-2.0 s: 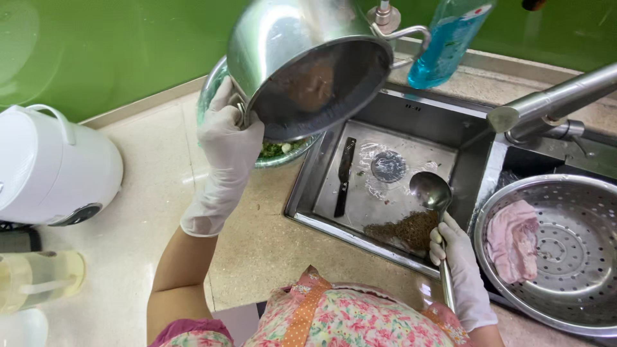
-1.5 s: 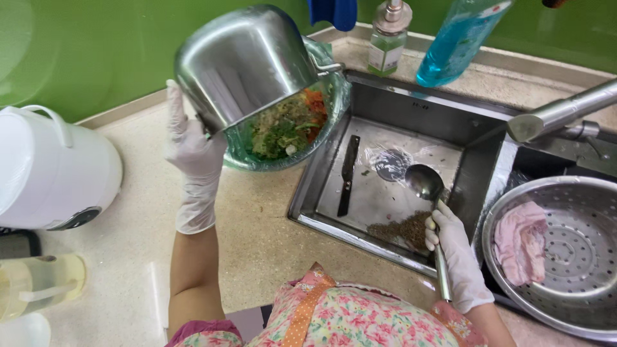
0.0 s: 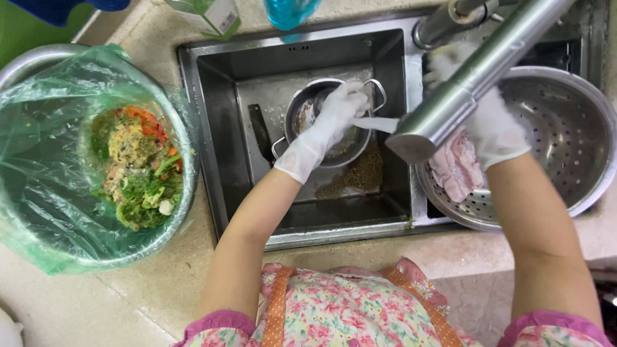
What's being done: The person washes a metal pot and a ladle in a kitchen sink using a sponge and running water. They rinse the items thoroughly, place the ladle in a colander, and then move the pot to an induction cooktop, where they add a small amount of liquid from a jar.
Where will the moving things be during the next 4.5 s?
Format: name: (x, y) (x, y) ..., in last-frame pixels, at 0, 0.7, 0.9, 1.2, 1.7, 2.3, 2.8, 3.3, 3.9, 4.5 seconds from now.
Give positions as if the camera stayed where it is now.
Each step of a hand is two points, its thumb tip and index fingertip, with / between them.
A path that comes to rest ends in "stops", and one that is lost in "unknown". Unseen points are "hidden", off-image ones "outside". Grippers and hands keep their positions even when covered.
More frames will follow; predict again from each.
steel ladle: hidden (329, 125) (323, 131) (340, 155) (333, 154) (313, 117) (329, 136) (327, 134) (340, 165) (314, 127)
brown mesh sponge: (359, 173) (353, 193) (358, 156) (358, 141) (352, 140) (339, 114) (342, 108) (362, 100) (320, 143) (359, 150)
metal faucet lever: (494, 19) (511, 24) stops
left hand: (366, 97)/(363, 86) (324, 140)/(326, 134) (325, 142)/(330, 148) (337, 166)/(335, 168) (326, 162)/(320, 160) (318, 137)/(318, 126) (335, 144)/(336, 127) (263, 164)/(265, 153) (307, 152)/(283, 133) (304, 102)/(305, 91)
right hand: (434, 66)/(429, 63) (340, 186)/(349, 174) (375, 152)/(376, 140) (334, 128)/(335, 118) (353, 117)/(344, 117) (342, 115)/(352, 107) (337, 115)/(341, 115) (356, 99)/(357, 98) (324, 150)/(326, 135) (357, 153)/(364, 136)

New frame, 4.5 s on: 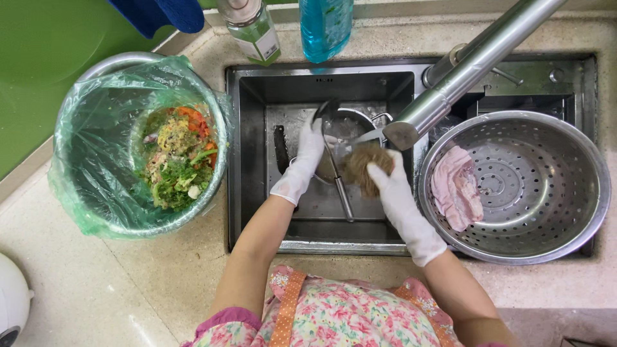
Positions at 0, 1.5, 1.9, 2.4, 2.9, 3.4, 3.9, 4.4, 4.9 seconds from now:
steel ladle: (330, 149) (351, 127) (356, 178) (364, 163) (345, 156) (364, 142) (343, 146) (355, 156) (345, 153)
brown mesh sponge: (367, 166) (363, 149) (380, 146) (387, 195) (370, 210) stops
left hand: (324, 124)/(326, 116) (359, 135)/(363, 130) (371, 126)/(376, 125) (367, 130)/(381, 135) (339, 167)/(348, 160) (357, 159)/(362, 153) (337, 168)/(344, 156) (352, 169)/(356, 152) (346, 168)/(348, 152)
right hand: (366, 168)/(373, 155) (378, 128)/(380, 122) (368, 146)/(389, 136) (386, 214)/(390, 197) (346, 142)/(344, 139) (368, 125)/(359, 124) (366, 139)/(352, 127) (365, 137)/(356, 141) (358, 144)/(355, 143)

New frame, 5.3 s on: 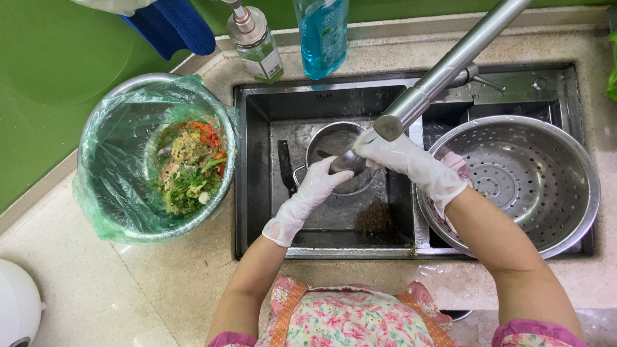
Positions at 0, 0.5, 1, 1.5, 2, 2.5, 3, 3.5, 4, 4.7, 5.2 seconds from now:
steel ladle: (347, 162) (349, 154) (346, 151) (341, 157) (350, 129) (367, 175) outside outside outside hidden hidden
steel colander with pork: (508, 188) (508, 188) (508, 188) (508, 188) (508, 188) (508, 188) (508, 188) (508, 188) (508, 188) (404, 150) (312, 185)
metal faucet lever: (489, 83) (489, 83) (489, 83) (489, 83) (489, 83) (480, 96) (481, 84) stops
left hand: (350, 174)/(350, 161) (353, 166)/(351, 154) (344, 146)/(360, 143) (343, 161)/(346, 151) (355, 135)/(357, 132) (379, 185)/(376, 182) outside outside (470, 141)/(439, 101) (351, 200)/(350, 186) (290, 242)/(283, 232)
right hand: (360, 149)/(356, 153) (356, 146)/(358, 148) (364, 178)/(365, 170) (330, 126)/(353, 98) (386, 133)/(390, 122) (461, 113)/(485, 86) (480, 227)/(478, 202) (482, 225)/(479, 204) (572, 225)/(586, 207) (531, 153)/(507, 145) (426, 184)/(430, 185)

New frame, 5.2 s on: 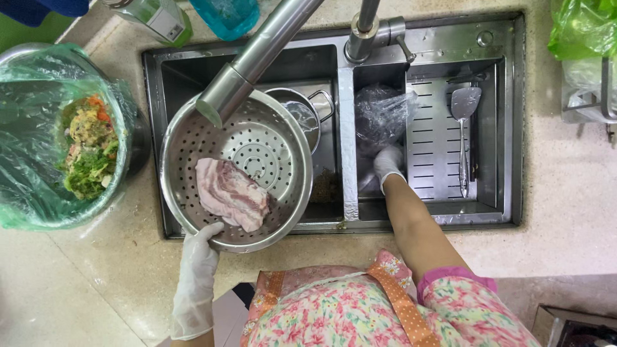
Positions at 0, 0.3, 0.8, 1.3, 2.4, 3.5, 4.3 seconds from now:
steel pot with two handles: (291, 118) (291, 118) (291, 118) (291, 118) (299, 147) stops
steel colander with pork: (237, 169) (288, 155) (432, 166) (447, 167) stops
dark steel wool scrubber: hidden hidden (484, 206) (295, 138) hidden hidden hidden
left hand: (217, 227)/(213, 216) (252, 207)/(253, 195) (367, 189)/(359, 169) (246, 150)/(222, 138) (271, 167)/(267, 169) stops
right hand: (379, 159)/(385, 160) (372, 165)/(379, 167) (504, 208)/(494, 180) (287, 158)/(291, 137) (291, 163)/(290, 162) (291, 178)/(292, 175) (285, 178)/(288, 171)

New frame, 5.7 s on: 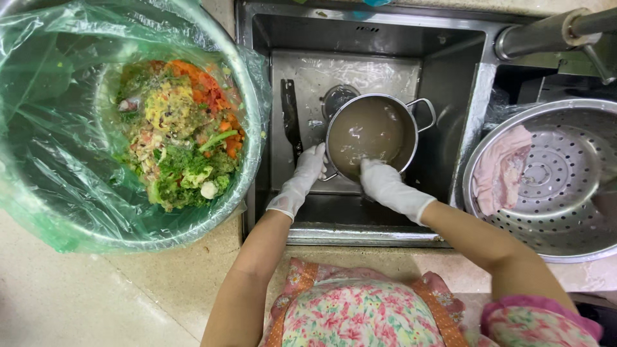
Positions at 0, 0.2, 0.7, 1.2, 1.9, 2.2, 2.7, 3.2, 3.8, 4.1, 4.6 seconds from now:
steel pot with two handles: (371, 139) (373, 138) (370, 143) (367, 141) (374, 154) (413, 137) (429, 174) (416, 134) (466, 93) (406, 128) (383, 140)
dark steel wool scrubber: (362, 172) (367, 169) (379, 163) (394, 154) (572, 96) (518, 95) (426, 93) (448, 138) (499, 145) (472, 113) hidden
metal faucet lever: (598, 64) (598, 64) (598, 64) (598, 64) outside outside stops
left hand: (322, 144)/(326, 158) (323, 143)/(326, 156) (323, 146)/(326, 156) (340, 184)/(344, 156) (345, 175)/(356, 158) (396, 176)/(402, 149) (401, 198)/(423, 158) (407, 180)/(426, 128) (415, 93)/(452, 87) (368, 146)/(383, 139) (370, 212)/(374, 206)
right hand: (369, 173)/(370, 165) (338, 135)/(334, 129) (344, 127)/(346, 127) (392, 147)/(385, 144) (563, 74)/(551, 71) (435, 115)/(439, 109) (418, 98)/(433, 87) (465, 115)/(447, 103) (506, 142)/(526, 116) (482, 80)/(453, 74) (430, 147)/(435, 115)

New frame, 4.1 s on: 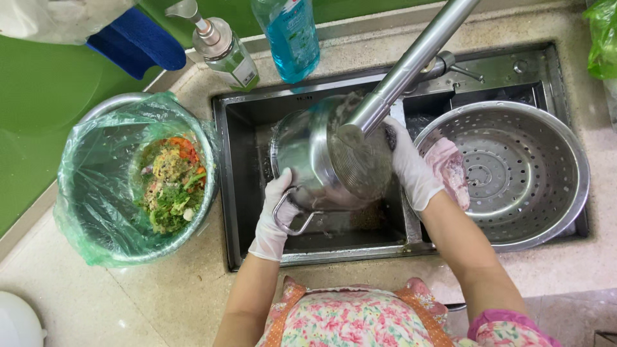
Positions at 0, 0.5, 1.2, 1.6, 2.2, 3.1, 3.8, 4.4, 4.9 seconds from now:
steel pot with two handles: (330, 154) (329, 171) (338, 164) (376, 171) (398, 177) (398, 181) (362, 175) (319, 139) (289, 158)
dark steel wool scrubber: (389, 137) hidden hidden (334, 180) (370, 190) hidden hidden (303, 174) (344, 171)
left hand: (286, 165)/(307, 162) (327, 230)/(332, 225) (328, 209)/(322, 193) (350, 217)/(327, 185) (366, 217)/(368, 203) (367, 222)/(375, 215) (339, 217)/(341, 202) (300, 188)/(263, 159) (270, 201)/(224, 190)
right hand: (381, 113)/(366, 115) (367, 169)/(370, 146) (359, 151)/(371, 137) (337, 169)/(339, 154) (381, 203)/(384, 190) (384, 186)/(385, 177) (370, 170)/(363, 158) (306, 179)/(305, 167) (335, 153)/(334, 152)

